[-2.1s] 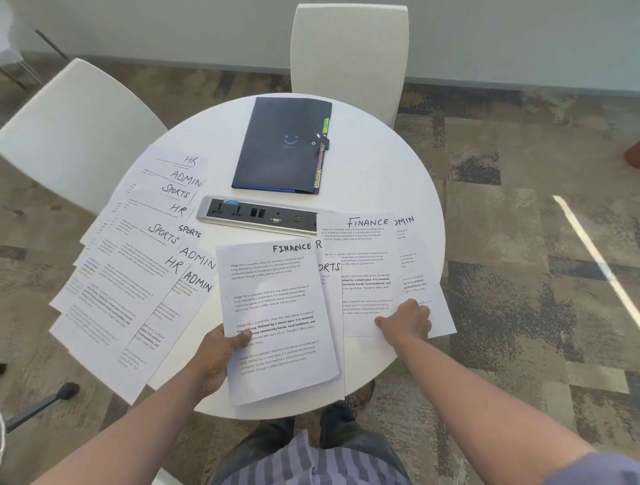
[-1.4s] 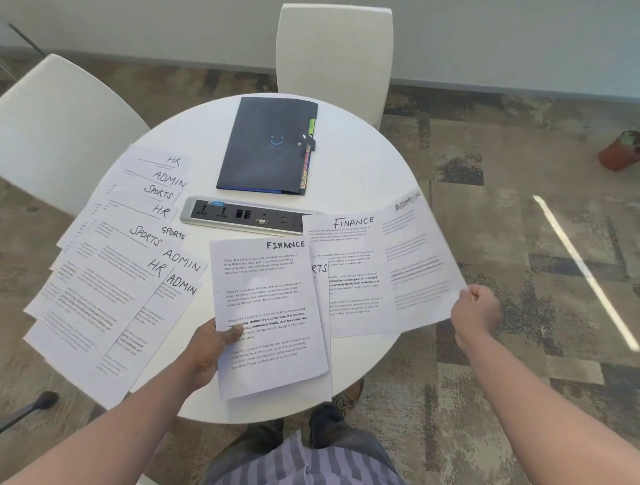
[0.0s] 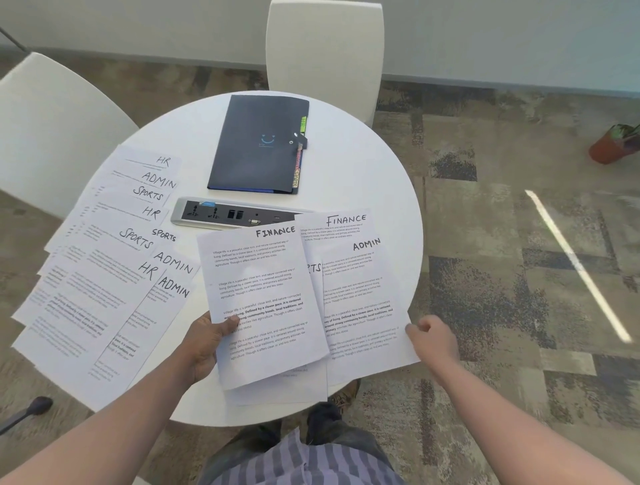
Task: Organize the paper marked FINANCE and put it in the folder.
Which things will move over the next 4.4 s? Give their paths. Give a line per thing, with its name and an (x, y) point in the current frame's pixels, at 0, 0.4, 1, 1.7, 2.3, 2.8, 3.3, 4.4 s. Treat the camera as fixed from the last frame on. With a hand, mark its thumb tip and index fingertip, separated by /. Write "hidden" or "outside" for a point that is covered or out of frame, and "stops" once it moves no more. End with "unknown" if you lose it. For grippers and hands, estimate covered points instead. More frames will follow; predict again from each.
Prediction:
stack of FINANCE papers: (262, 303) (250, 307) (227, 301) (234, 267) (236, 261) (224, 241) (249, 245) (168, 255)
single FINANCE sheet: (338, 230) (335, 227) (337, 236) (351, 250) (342, 174) (326, 216) (286, 252) (155, 255)
ADMIN sheet: (362, 305) (350, 281) stops
left hand: (238, 322)/(241, 312) (224, 322)/(226, 313) (199, 316)/(204, 310) (206, 285)/(210, 276) (208, 284)/(209, 274) (204, 262)/(209, 256) (215, 237)/(243, 250) (116, 261)/(130, 246)
right hand: (410, 323)/(416, 321) (354, 255)/(364, 229) (337, 224)/(325, 212) (352, 172)/(344, 185) (373, 131)/(360, 139) (320, 141)/(317, 147) (283, 166)/(290, 171) (214, 264)/(208, 268)

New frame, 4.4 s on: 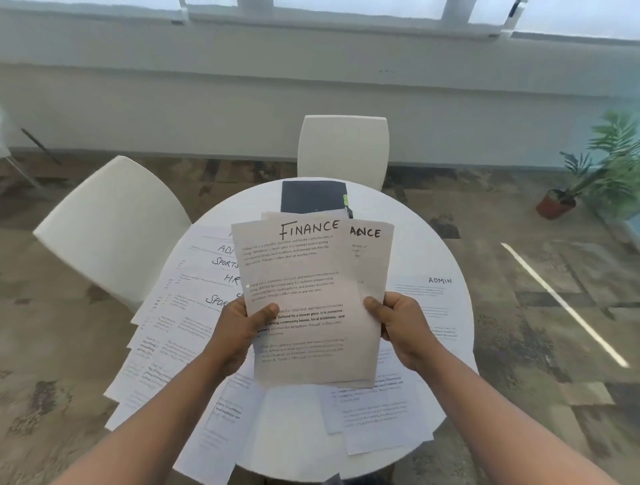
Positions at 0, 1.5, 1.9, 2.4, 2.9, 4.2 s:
stack of FINANCE papers: (322, 300) (333, 296) (324, 305) (330, 295) (325, 315) (335, 321)
single FINANCE sheet: (305, 302) (292, 308) (301, 307) (292, 302) (300, 319) (317, 324)
left hand: (277, 309)/(278, 298) (269, 315)/(272, 297) (272, 311)/(278, 294) (273, 309)/(277, 296) (276, 313)/(280, 299) (299, 324)/(308, 309)
right hand: (367, 301)/(361, 306) (392, 278)/(395, 276) (377, 292)/(371, 285) (400, 272)/(389, 277) (399, 273)/(374, 274) (385, 291)/(367, 292)

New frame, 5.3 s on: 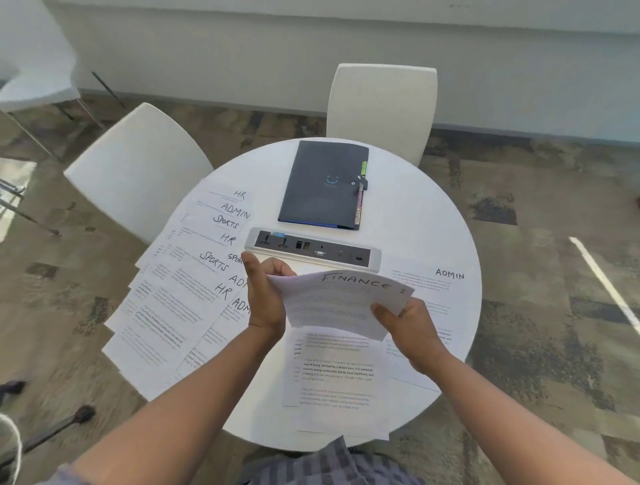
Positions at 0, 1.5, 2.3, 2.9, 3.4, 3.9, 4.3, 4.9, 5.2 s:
stack of FINANCE papers: (338, 303) (323, 243) (322, 272) (320, 288) (320, 290) (338, 278) (337, 240) (362, 246) (404, 242)
left hand: (245, 247)/(290, 281) (296, 263)/(289, 248) (261, 283)/(264, 267) (264, 290)/(270, 283) (269, 295)/(275, 287) (283, 252)/(289, 250) (297, 212)/(306, 210) (312, 195)/(314, 184) (332, 223)/(325, 204)
right hand: (375, 307)/(367, 294) (370, 303)/(364, 289) (382, 300)/(375, 294) (367, 322)/(361, 317) (365, 324)/(357, 318) (393, 292)/(391, 280) (396, 261)/(392, 247) (393, 260)/(387, 255) (422, 260)/(420, 252)

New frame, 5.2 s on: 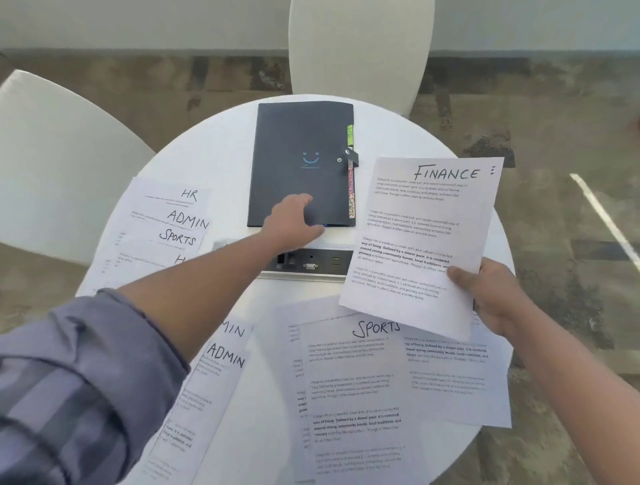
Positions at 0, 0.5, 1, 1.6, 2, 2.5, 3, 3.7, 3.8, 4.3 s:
stack of FINANCE papers: (422, 245) (429, 249) (429, 249) (432, 266) (399, 321) (372, 354) (384, 382) (389, 383) (392, 378) (415, 455)
dark expanding folder with smiley: (303, 163) (305, 163) (311, 155) (314, 229) (284, 313) (278, 337) (287, 344) (296, 340) (299, 335) (289, 336)
left hand: (321, 228)/(308, 199) (338, 223)/(339, 201) (315, 185)/(319, 187) (265, 267)/(266, 275) (241, 416)/(268, 359) (248, 415)/(253, 362) (274, 411)/(275, 391) (275, 402)/(277, 356) (282, 402)/(276, 342) (264, 397)/(276, 316)
right hand: (449, 270)/(445, 258) (454, 275)/(451, 263) (455, 274)/(452, 261) (473, 295)/(465, 284) (446, 347)/(434, 335) (412, 391)/(394, 378) (416, 417)/(400, 401) (421, 416)/(407, 396) (428, 415)/(413, 395) outside

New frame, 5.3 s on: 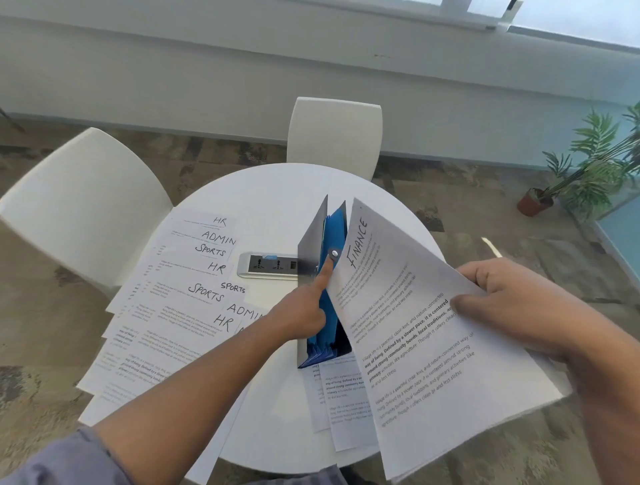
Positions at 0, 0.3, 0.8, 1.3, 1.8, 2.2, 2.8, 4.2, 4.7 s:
stack of FINANCE papers: (425, 335) (421, 329) (399, 323) (363, 283) (346, 273) (338, 282) (329, 282) hidden hidden
left hand: (319, 309)/(332, 250) (319, 310)/(332, 251) (320, 310)/(330, 251) (319, 315)/(313, 253) (315, 320)/(312, 269) (316, 319)/(309, 268) (315, 318)/(310, 266) (324, 303)/(313, 266) (325, 306)/(319, 269)
right hand: (466, 306)/(445, 315) (452, 292)/(430, 300) (431, 285)/(416, 294) (397, 258)/(389, 261) (376, 254)/(373, 260) (368, 269)/(366, 274) (339, 270)/(350, 270) (333, 266)/(348, 248) (341, 275)/(342, 291)

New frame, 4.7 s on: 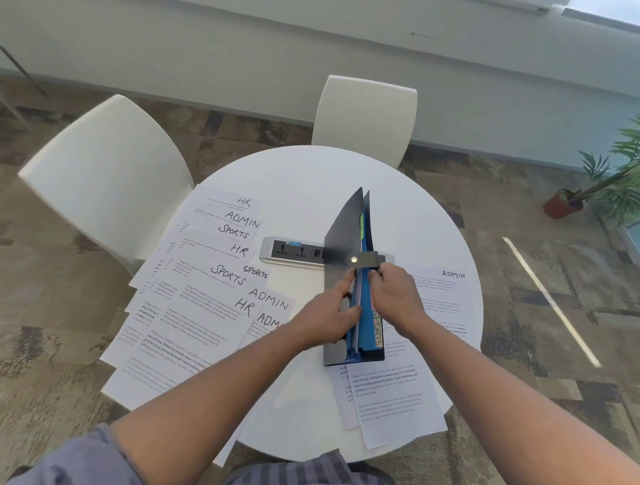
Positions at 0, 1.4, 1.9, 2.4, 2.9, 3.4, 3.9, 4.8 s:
dark expanding folder with smiley: (354, 278) (351, 281) (348, 280) (350, 279) (354, 280) (367, 278) (387, 275) (343, 223)
left hand: (358, 303)/(353, 262) (356, 305)/(353, 264) (353, 305)/(352, 265) (353, 306)/(354, 266) (360, 306)/(356, 264) (374, 301)/(362, 273) (374, 295)/(355, 282) (304, 251)/(309, 239)
right hand: (375, 271)/(375, 287) (375, 279)/(377, 294) (369, 277)/(373, 294) (369, 299)/(354, 292) (363, 303)/(354, 273) (380, 275)/(372, 264) (413, 263)/(402, 262) (381, 266)/(374, 257)

